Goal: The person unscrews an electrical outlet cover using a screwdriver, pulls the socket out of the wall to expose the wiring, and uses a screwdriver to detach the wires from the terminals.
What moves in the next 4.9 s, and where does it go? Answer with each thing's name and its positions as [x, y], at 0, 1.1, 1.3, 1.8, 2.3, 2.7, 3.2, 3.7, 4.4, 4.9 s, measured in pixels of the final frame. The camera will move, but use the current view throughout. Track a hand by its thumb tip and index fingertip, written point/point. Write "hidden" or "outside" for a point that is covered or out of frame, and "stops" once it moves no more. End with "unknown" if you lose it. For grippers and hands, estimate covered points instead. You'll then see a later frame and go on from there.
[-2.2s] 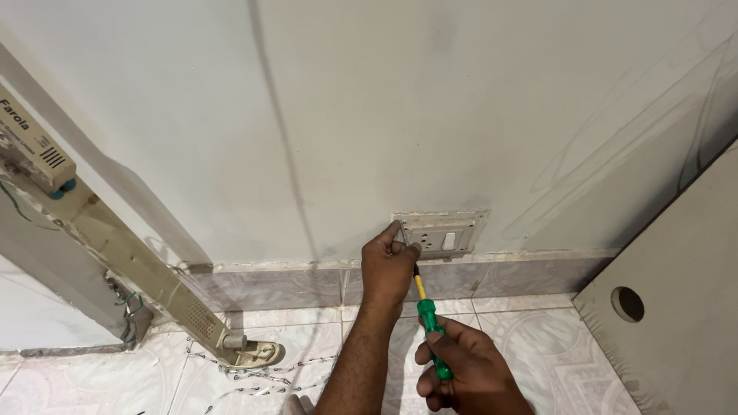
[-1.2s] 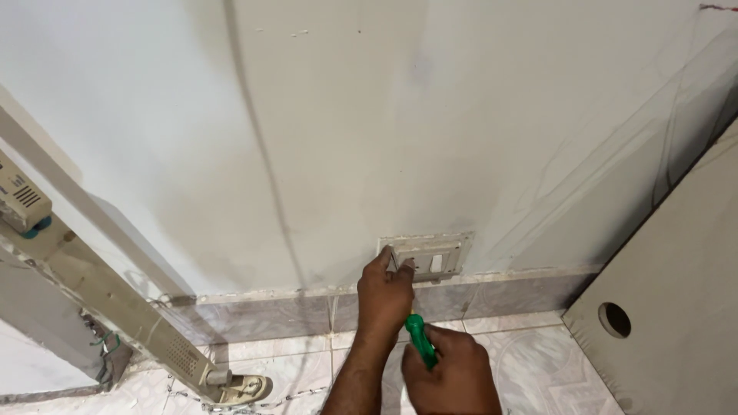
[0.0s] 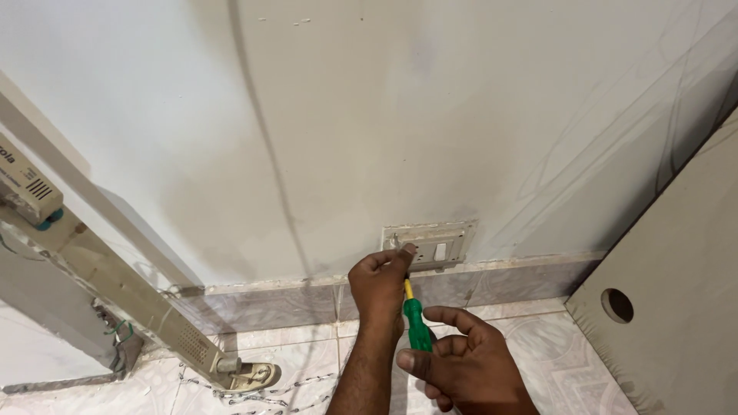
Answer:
green-handled screwdriver: [412, 307] [462, 353] [466, 355] [455, 354] [401, 358] [411, 364] [411, 363] [391, 352] [388, 365] [415, 333]
left hand: [405, 250]/[404, 256] [392, 232]/[392, 243] [403, 233]/[393, 241] [375, 270]/[386, 271] [378, 299]/[380, 286] [372, 285]/[369, 272] [360, 272]/[362, 273] [366, 282]/[362, 276] [358, 300]/[356, 290] [362, 296]/[367, 290]
right hand: [403, 354]/[423, 319] [497, 392]/[491, 383] [502, 393]/[496, 387] [481, 410]/[470, 388] [404, 379]/[405, 382] [420, 383]/[414, 387] [418, 389]/[415, 383] [397, 379]/[395, 375] [393, 385]/[394, 385] unknown

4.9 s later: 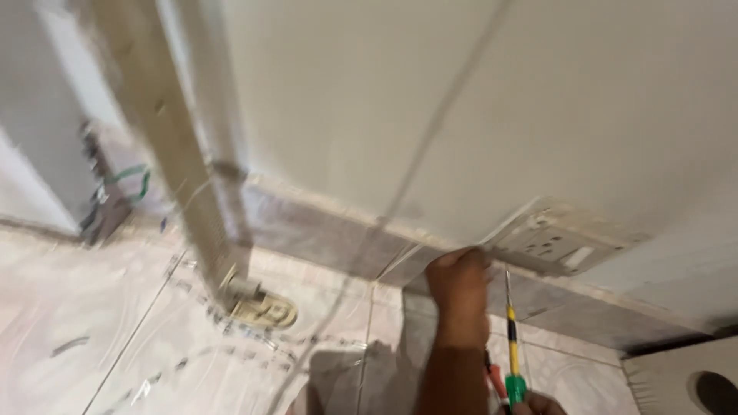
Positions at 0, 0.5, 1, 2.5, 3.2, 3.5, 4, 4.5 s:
green-handled screwdriver: [535, 322] [634, 289] outside [639, 216] [520, 379] [561, 408] [570, 414] outside
white socket and switch plate: [559, 240] [559, 239] [575, 242] hidden [530, 322] [510, 336] [491, 344] [491, 344]
left hand: [480, 252]/[485, 248] [542, 225]/[528, 264] [636, 255]/[599, 252] [732, 233]/[732, 230] [573, 392]/[592, 368] [482, 336]/[484, 330] [448, 337]/[447, 339] [436, 317]/[427, 329]

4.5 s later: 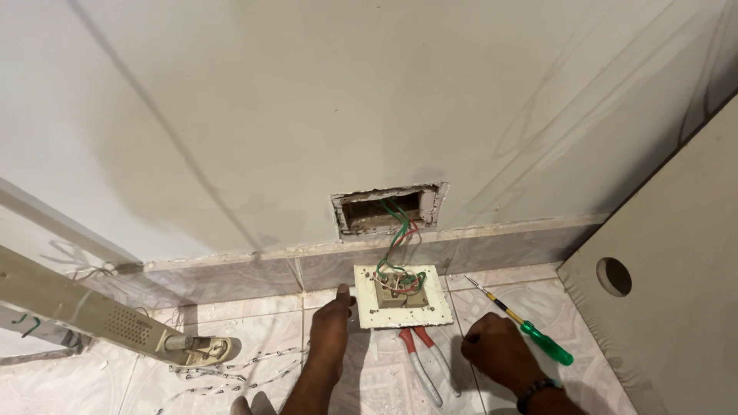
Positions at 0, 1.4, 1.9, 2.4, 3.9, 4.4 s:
white socket and switch plate: [401, 295] [401, 295] [401, 295] [401, 295] [378, 323] [387, 322]

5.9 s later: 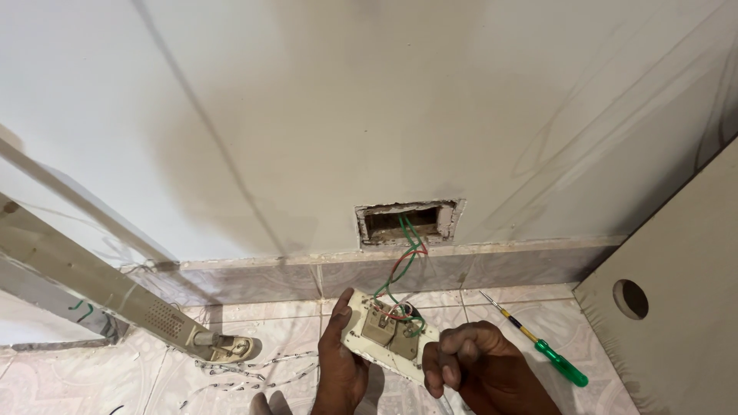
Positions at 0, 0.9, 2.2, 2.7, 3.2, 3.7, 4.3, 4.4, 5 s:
green-handled screwdriver: [537, 342] [537, 342] [537, 342] [537, 342] [526, 356] [488, 267] [412, 233] [412, 236] [401, 234]
white socket and switch plate: [390, 335] [395, 329] [400, 310] [400, 310] [398, 312] [387, 307] stops
left hand: [345, 313]/[354, 290] [358, 308]/[356, 292] [435, 330]/[420, 339] [361, 313]/[362, 332] [374, 304]/[344, 304] [382, 314]/[367, 288] [390, 318]/[375, 286] [390, 317]/[375, 285] [388, 316]/[367, 285]
right hand: [474, 342]/[452, 352] [458, 350]/[448, 372] [435, 331]/[428, 342] [472, 341]/[486, 330] [525, 366]/[549, 364] [537, 242]/[544, 220] [463, 235]/[491, 205] [464, 235]/[493, 206] [446, 243]/[480, 219]

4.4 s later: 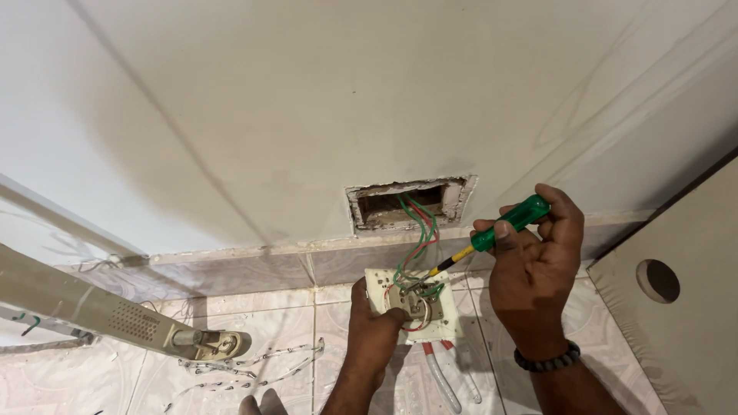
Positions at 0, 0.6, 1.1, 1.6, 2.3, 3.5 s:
green-handled screwdriver: [479, 243] [470, 244] [479, 238] [468, 244] [537, 229] [508, 242]
left hand: [401, 315]/[382, 278] [399, 313]/[373, 278] [397, 315]/[371, 281] [394, 315]/[371, 280] [380, 303]/[379, 279] [370, 299]/[368, 278]
right hand: [500, 225]/[536, 189] [475, 234]/[518, 204] [472, 233]/[501, 195] [483, 235]/[498, 205] [515, 229]/[541, 176] [482, 240]/[485, 205]

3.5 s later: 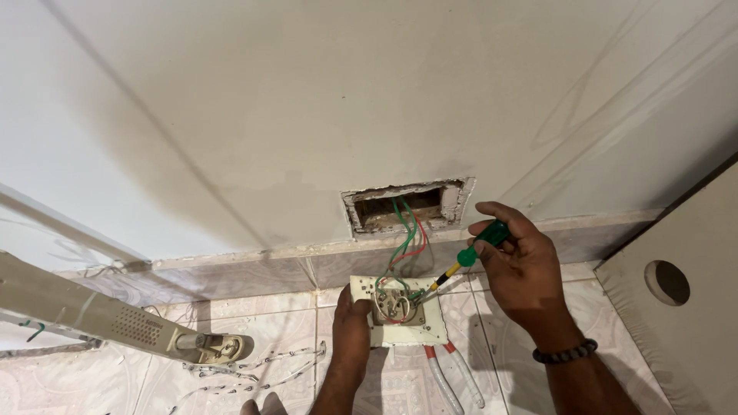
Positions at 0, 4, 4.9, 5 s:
green-handled screwdriver: [466, 258] [451, 335] stops
white socket and switch plate: [398, 310] [373, 286] stops
right hand: [475, 245]/[477, 209] [388, 302]/[378, 296] [411, 264]/[420, 221] [411, 266]/[422, 227]

